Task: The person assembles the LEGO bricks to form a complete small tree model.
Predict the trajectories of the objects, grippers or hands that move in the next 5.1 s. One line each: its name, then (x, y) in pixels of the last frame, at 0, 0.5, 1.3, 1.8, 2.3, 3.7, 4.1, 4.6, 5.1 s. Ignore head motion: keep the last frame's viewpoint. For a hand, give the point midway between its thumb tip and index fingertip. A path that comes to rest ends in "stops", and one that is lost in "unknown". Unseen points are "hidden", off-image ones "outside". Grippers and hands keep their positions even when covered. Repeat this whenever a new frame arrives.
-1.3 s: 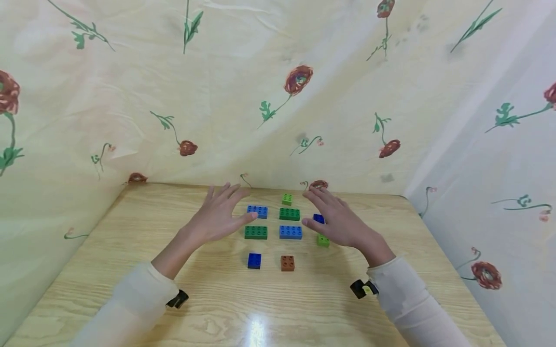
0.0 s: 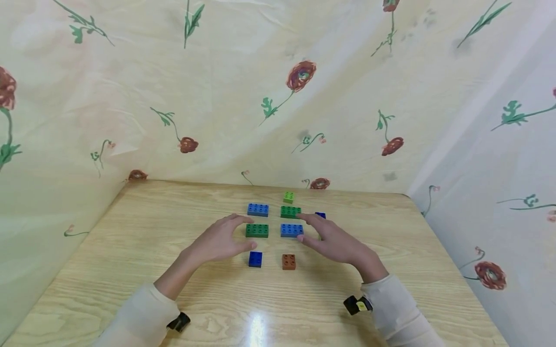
small dark blue square brick: (255, 259) (255, 259) (255, 259) (255, 259) (255, 258) (266, 254) (268, 256) stops
small brown square brick: (288, 261) (288, 261) (288, 261) (288, 261) (288, 261) (277, 249) (272, 250) stops
left hand: (265, 232) (263, 239) (263, 255) (262, 258) (262, 259) (273, 255) (275, 254) (278, 253) (277, 250)
right hand: (306, 226) (303, 234) (301, 253) (301, 259) (301, 263) (290, 251) (284, 252) stops

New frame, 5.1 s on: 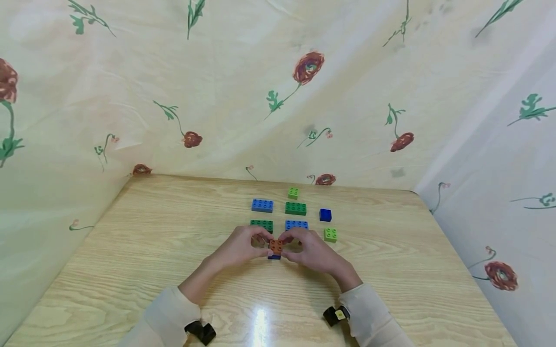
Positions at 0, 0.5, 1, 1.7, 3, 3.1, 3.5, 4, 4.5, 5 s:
right hand: (289, 249) (288, 249) (288, 249) (288, 249) (321, 232) (325, 230) (339, 225) (345, 229) (342, 234) (342, 234)

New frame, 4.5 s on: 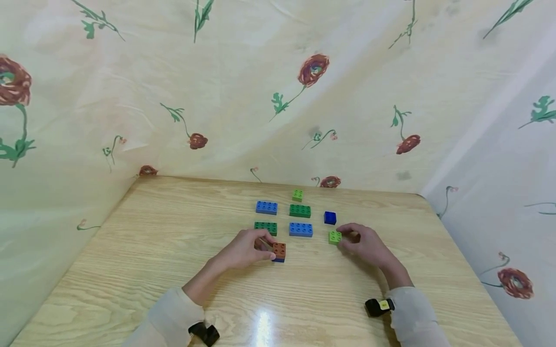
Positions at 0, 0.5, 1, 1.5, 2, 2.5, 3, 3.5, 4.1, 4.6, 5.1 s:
small lime green square brick: (334, 237) (335, 236) (331, 236) (321, 234) (307, 233) (292, 240) (283, 245) stops
right hand: (347, 237) (347, 237) (344, 236) (333, 234) (318, 235) (303, 240) (294, 246) stops

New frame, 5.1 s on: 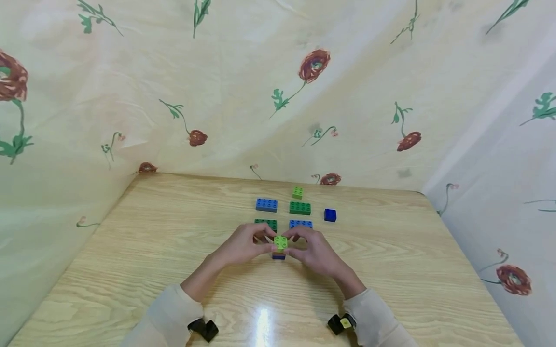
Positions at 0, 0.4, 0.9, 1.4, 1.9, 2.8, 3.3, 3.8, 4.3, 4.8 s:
long dark green brick: (267, 223) (267, 223) (267, 223) (267, 223) (267, 223) (266, 227) (266, 221) (266, 220) (266, 232) (267, 240)
left hand: (287, 244) (287, 245) (287, 244) (278, 229) (277, 221) (278, 227) (278, 221) (278, 220) (278, 233) (279, 240)

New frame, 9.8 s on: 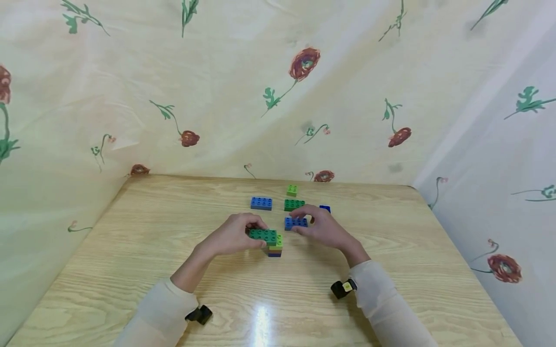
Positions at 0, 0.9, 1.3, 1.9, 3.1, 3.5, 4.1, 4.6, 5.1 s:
long light blue brick: (295, 224) (295, 224) (296, 225) (298, 225) (296, 231) (291, 237) stops
right hand: (300, 223) (304, 224) (304, 225) (306, 224) (304, 232) (297, 238) (293, 238) stops

